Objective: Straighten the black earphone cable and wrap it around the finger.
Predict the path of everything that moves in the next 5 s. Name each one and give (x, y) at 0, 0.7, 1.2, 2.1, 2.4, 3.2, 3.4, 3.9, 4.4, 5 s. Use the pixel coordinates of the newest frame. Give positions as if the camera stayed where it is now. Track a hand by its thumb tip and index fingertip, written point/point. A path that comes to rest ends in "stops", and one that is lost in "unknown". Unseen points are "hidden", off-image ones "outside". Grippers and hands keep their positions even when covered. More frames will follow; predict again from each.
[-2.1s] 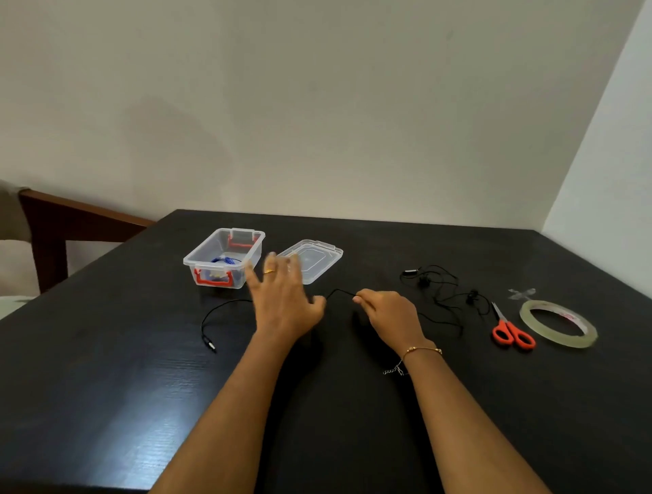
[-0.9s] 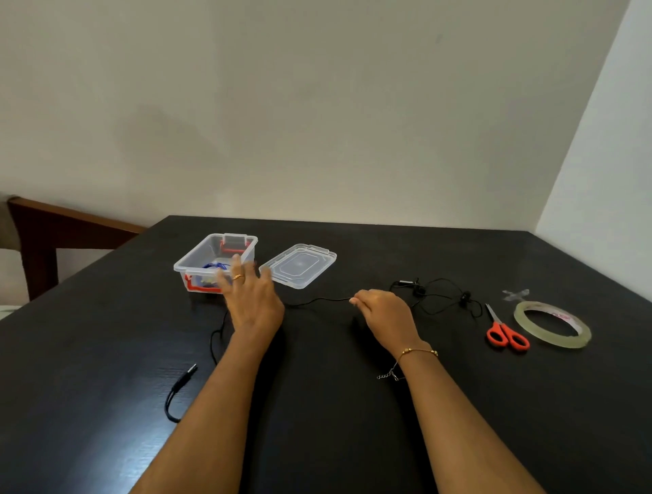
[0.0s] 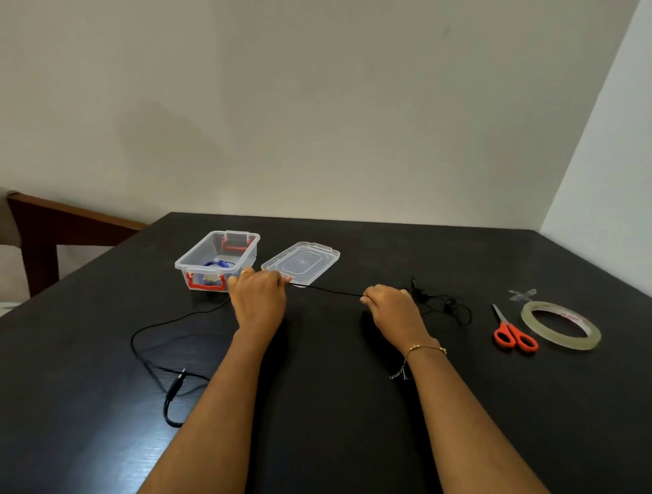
black wired earphones: (321, 289) (285, 272) (314, 289) (326, 258) (326, 253) (319, 255) (310, 252) (302, 256) (312, 268) (310, 262)
left hand: (283, 273)/(273, 281) (349, 289)/(356, 272) (291, 285)/(283, 281) (311, 251)/(312, 269) (317, 244)/(323, 260) (302, 245)/(309, 263) (290, 244)/(298, 259) (276, 243)/(283, 258) (293, 252)/(298, 273) (285, 246)/(292, 268)
right hand: (363, 291)/(364, 294) (360, 298)/(353, 294) (367, 289)/(369, 292) (385, 267)/(375, 274) (391, 266)/(385, 264) (372, 291)/(361, 272) (367, 281)/(352, 288) (382, 293)/(381, 294) (434, 282)/(435, 275) (384, 292)/(385, 278)

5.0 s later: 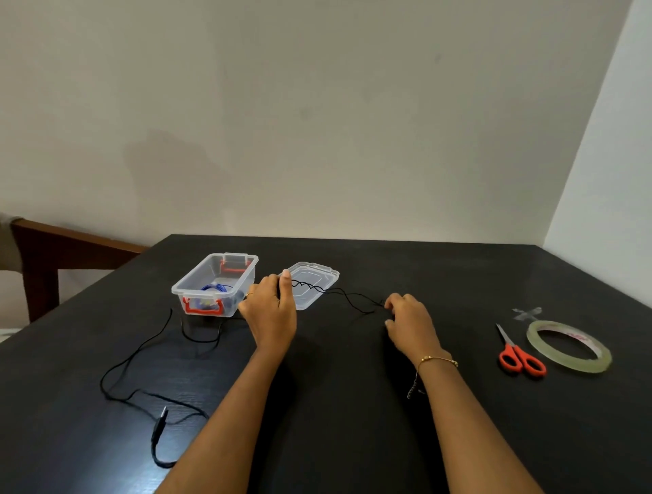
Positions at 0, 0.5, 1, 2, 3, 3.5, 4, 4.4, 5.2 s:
black wired earphones: (308, 285) (309, 292) (305, 309) (309, 307) (327, 310) (346, 312) (345, 306) (370, 291) (441, 311)
left hand: (282, 270)/(289, 292) (275, 275)/(282, 293) (275, 275)/(287, 294) (279, 282)/(288, 300) (312, 291)/(308, 311) (341, 319)/(338, 279) (334, 302)/(325, 309) (312, 293)/(308, 288) (327, 299)/(320, 292)
right hand: (384, 314)/(385, 300) (457, 320)/(456, 319) (399, 303)/(375, 288) (394, 302)/(387, 291) (409, 320)/(413, 295) (361, 305)/(355, 300) (354, 314)/(348, 282) (403, 296)/(392, 293) (389, 295)/(384, 303)

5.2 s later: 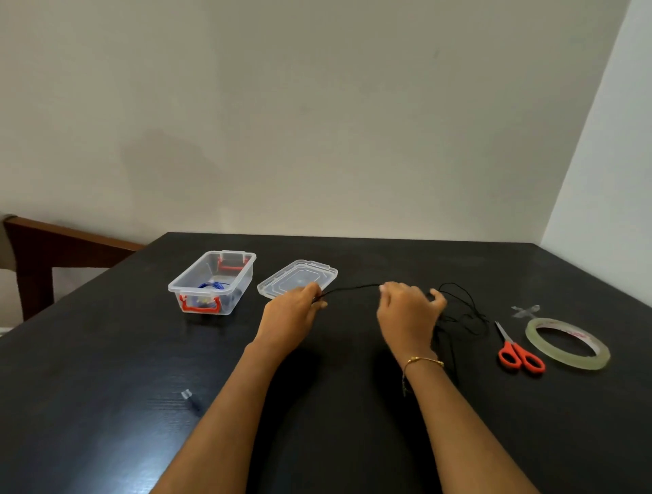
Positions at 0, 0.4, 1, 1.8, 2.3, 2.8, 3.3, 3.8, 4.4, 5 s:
black wired earphones: (440, 308) (450, 328) (451, 327) (438, 331) (448, 333) (429, 329) (417, 328) (356, 284) (330, 290) (350, 290)
left hand: (326, 295)/(319, 289) (332, 287)/(325, 288) (338, 292)/(324, 315) (286, 261)/(292, 254) (330, 286)/(337, 302) (318, 262)/(323, 271) (279, 256)/(295, 255) (347, 291)/(345, 308) (302, 254)/(312, 261) (345, 290)/(344, 309)
right hand: (389, 291)/(383, 299) (364, 304)/(360, 257) (363, 279)/(358, 279) (314, 319)/(313, 318) (352, 300)/(341, 293) (348, 298)/(339, 297) (321, 310)/(313, 301) (363, 278)/(363, 279) (337, 307)/(332, 313) (364, 288)/(353, 289)

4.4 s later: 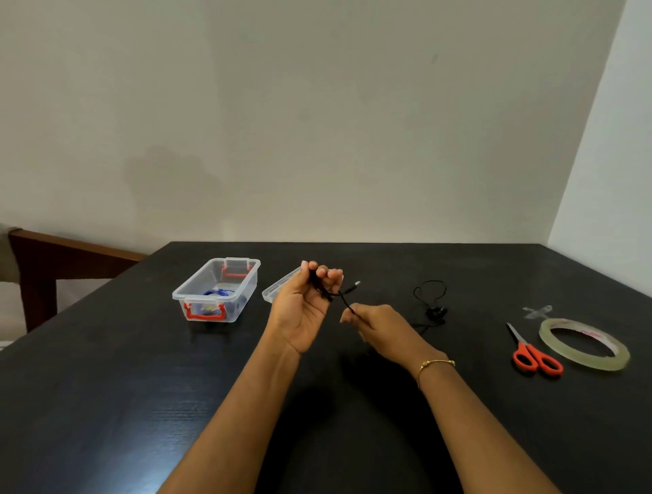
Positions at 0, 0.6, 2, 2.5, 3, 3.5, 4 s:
black wired earphones: (336, 294) (356, 294) (305, 284) (339, 283) (315, 309) (363, 296) (327, 272)
left hand: (307, 258)/(317, 265) (351, 294)/(350, 314) (327, 282)/(315, 285) (322, 257)/(317, 287) (289, 260)/(305, 263) (357, 295)/(343, 317) (293, 248)/(304, 263)
right hand: (343, 312)/(339, 318) (371, 292)/(359, 292) (367, 294)/(349, 296) (367, 294)/(372, 305) (332, 314)/(326, 311) (380, 291)/(368, 268) (374, 285)/(364, 281)

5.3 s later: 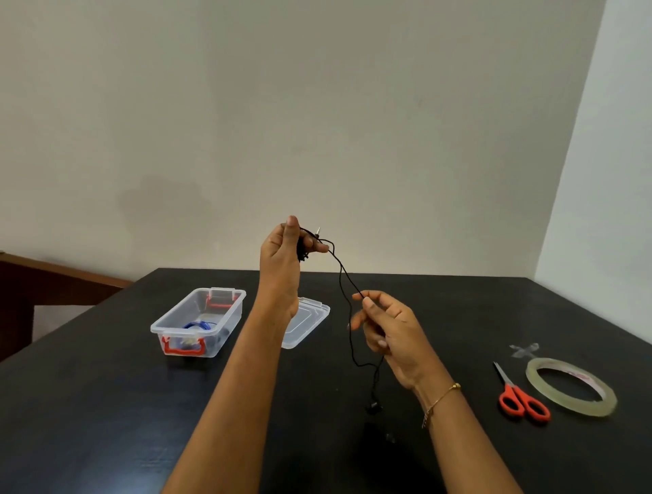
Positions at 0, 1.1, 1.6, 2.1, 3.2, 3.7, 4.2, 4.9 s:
black wired earphones: (318, 244) (322, 239) (311, 239) (316, 236) (336, 261) (307, 255) (329, 297) (303, 305)
left hand: (293, 215)/(310, 234) (294, 216)/(313, 227) (291, 219)/(310, 230) (305, 211)/(324, 227) (326, 238)/(326, 264) (293, 225)/(299, 225) (322, 276)/(326, 288) (283, 279)/(298, 282)
right hand: (365, 298)/(351, 299) (394, 300)/(372, 343) (350, 335)/(341, 344) (340, 313)/(361, 289) (396, 297)/(388, 320) (349, 330)/(358, 357) (363, 310)/(369, 330) (345, 334)/(350, 355)

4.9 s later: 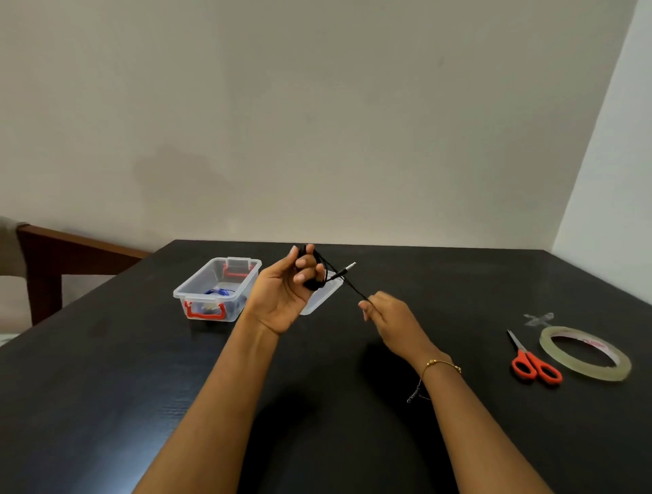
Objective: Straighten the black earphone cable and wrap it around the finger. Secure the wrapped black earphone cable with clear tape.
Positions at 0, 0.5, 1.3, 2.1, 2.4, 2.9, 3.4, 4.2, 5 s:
black wired earphones: (319, 272) (301, 258) (371, 306) (463, 304) (425, 291) (340, 275) (346, 286) (345, 299) (363, 296)
roll of clear tape: (585, 352) (585, 352) (585, 352) (596, 350) (528, 315) (376, 311) (371, 326) (375, 322) (415, 348)
left hand: (299, 246)/(314, 248) (304, 256)/(314, 251) (371, 299)/(373, 319) (464, 305)/(477, 320) (429, 293)/(445, 303) (355, 278)/(353, 280) (364, 291)/(358, 286) (356, 305)/(349, 304) (370, 279)/(377, 284)
right hand: (360, 300)/(365, 321) (324, 314)/(331, 313) (381, 276)/(373, 291) (557, 361)/(557, 351) (517, 303)/(526, 292) (378, 296)/(374, 283) (389, 293)/(383, 294) (439, 280)/(428, 279) (424, 262)/(419, 264)

